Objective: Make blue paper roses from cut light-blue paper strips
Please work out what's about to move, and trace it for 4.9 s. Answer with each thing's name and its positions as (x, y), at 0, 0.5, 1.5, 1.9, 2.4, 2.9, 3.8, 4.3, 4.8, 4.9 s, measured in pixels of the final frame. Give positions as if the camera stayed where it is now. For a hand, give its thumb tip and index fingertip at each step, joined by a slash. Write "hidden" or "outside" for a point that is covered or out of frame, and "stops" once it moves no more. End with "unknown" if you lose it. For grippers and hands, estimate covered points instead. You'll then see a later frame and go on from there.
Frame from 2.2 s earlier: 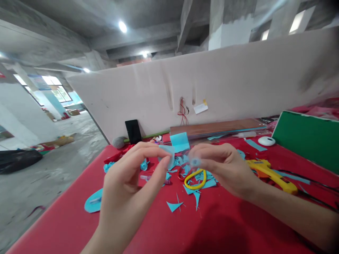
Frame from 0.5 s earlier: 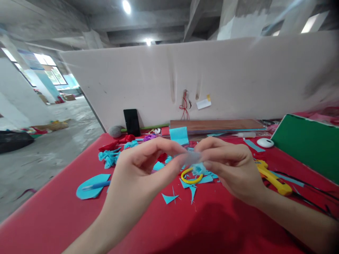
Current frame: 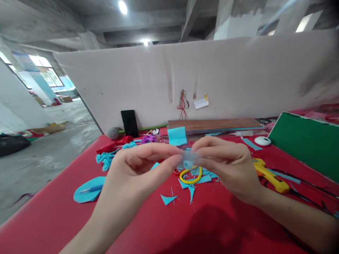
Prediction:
light-blue paper petal: (190, 156) (189, 158) (187, 157) (185, 162) (185, 171) (186, 171) (185, 174) (185, 174) (187, 173) (188, 173)
left hand: (181, 156)/(186, 155) (179, 165)/(192, 156) (178, 170)/(191, 153) (180, 165)/(192, 152) (179, 167)/(195, 179) (181, 172)/(191, 172) (176, 170)/(177, 176) (177, 170)/(176, 175) (183, 170)/(182, 165) (184, 171)/(181, 163)
right hand: (193, 161)/(190, 163) (199, 158)/(193, 158) (195, 157)/(193, 159) (191, 163)/(193, 166) (193, 172)/(193, 177) (191, 173)/(193, 182) (191, 175)/(193, 182) (191, 179)/(191, 185) (193, 177)/(192, 182) (192, 176)/(191, 180)

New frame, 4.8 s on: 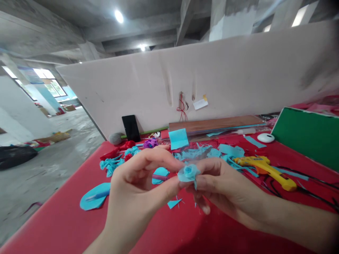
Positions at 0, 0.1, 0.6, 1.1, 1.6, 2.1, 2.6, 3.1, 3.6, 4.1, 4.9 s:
light-blue paper rose: (189, 172) (189, 172) (189, 171) (188, 170) (189, 170) (199, 174) (200, 167) (197, 175) (201, 173) (198, 179) (188, 184)
left hand: (182, 174)/(180, 171) (184, 176)/(179, 169) (189, 176)/(177, 153) (188, 171)/(172, 167) (186, 172)/(173, 165) (191, 176)/(177, 164) (189, 167)/(193, 176) (184, 169)/(185, 186) (188, 170)/(193, 178) (197, 178)/(199, 183) (189, 179)/(195, 186)
right hand: (191, 181)/(192, 186) (191, 181)/(190, 185) (192, 182)/(193, 186) (190, 197)/(188, 181) (194, 180)/(187, 184) (197, 174)/(187, 175) (200, 166)/(191, 168) (201, 176)/(189, 176) (200, 176)/(192, 177) (201, 181)/(191, 184) (201, 188)/(201, 198)

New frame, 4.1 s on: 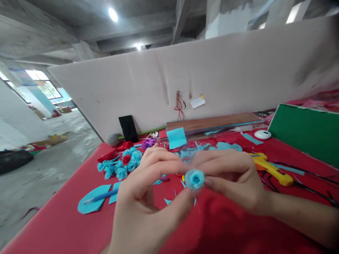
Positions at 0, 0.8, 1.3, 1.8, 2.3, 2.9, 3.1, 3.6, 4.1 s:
light-blue paper rose: (195, 179) (185, 184) (182, 183) (182, 178) (186, 181) (183, 180) (181, 179) stops
left hand: (194, 178)/(197, 183) (186, 179)/(192, 186) (184, 180)/(189, 187) (179, 184)/(189, 182) (187, 183)/(195, 183) (183, 185)/(191, 184) (183, 183)/(188, 183) (186, 184)/(189, 178) (184, 185)/(188, 180)
right hand: (198, 181)/(188, 184) (198, 188)/(198, 198) (198, 185)/(202, 201) (201, 183)/(202, 198) (199, 186)/(203, 200) (203, 186)/(198, 198) (203, 189)/(197, 192) (208, 180)/(199, 189) (201, 188)/(196, 188)

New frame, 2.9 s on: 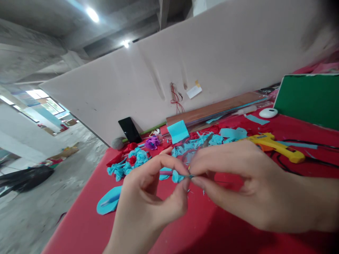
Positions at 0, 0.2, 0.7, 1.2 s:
right hand: (199, 180)/(196, 192) (200, 183)/(195, 186) (202, 173)/(197, 182) (198, 182)/(195, 181)

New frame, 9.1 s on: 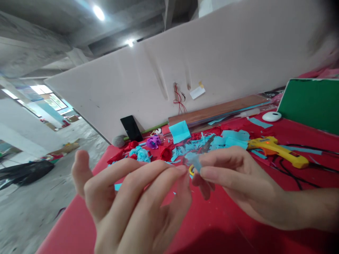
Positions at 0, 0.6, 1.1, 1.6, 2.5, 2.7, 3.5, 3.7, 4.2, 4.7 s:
light-blue paper rose: (194, 162) (191, 166) (189, 168) (192, 167) (199, 174) (198, 178) (185, 185) (184, 183) (183, 178) (184, 172)
right hand: (199, 174)/(201, 197) (194, 180)/(199, 203) (190, 181)/(195, 205) (192, 180)/(201, 203) (202, 178)/(204, 194) (205, 177)/(203, 190) (209, 182)/(197, 186) (230, 158)/(207, 188) (232, 168)/(197, 186) (208, 177)/(197, 176)

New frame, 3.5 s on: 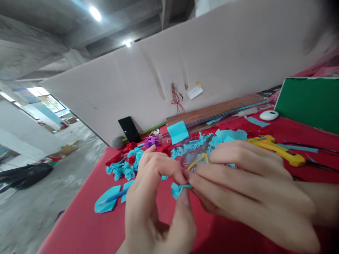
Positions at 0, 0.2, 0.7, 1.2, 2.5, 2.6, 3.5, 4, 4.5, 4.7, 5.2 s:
light-blue paper rose: (179, 189) (177, 187) (177, 181) (179, 175) (176, 173) (176, 172) (196, 187) (201, 186) (203, 192) (208, 189) (206, 189)
left hand: (180, 185)/(184, 191) (177, 180)/(182, 187) (177, 177)/(182, 183) (177, 174)/(183, 174) (179, 171)/(179, 177) (180, 169)/(179, 177) (191, 183)/(198, 171) (209, 196)/(208, 180) (216, 219)/(217, 196) (211, 206)/(213, 180) (196, 184)/(202, 194)
right hand: (202, 186)/(191, 189) (221, 162)/(200, 191) (224, 172)/(191, 190) (202, 181)/(191, 179) (193, 172)/(187, 176) (197, 175)/(189, 178) (197, 173)/(181, 180) (203, 176)/(193, 185) (207, 181)/(199, 194) (206, 175)/(195, 188) (203, 181)/(199, 191)

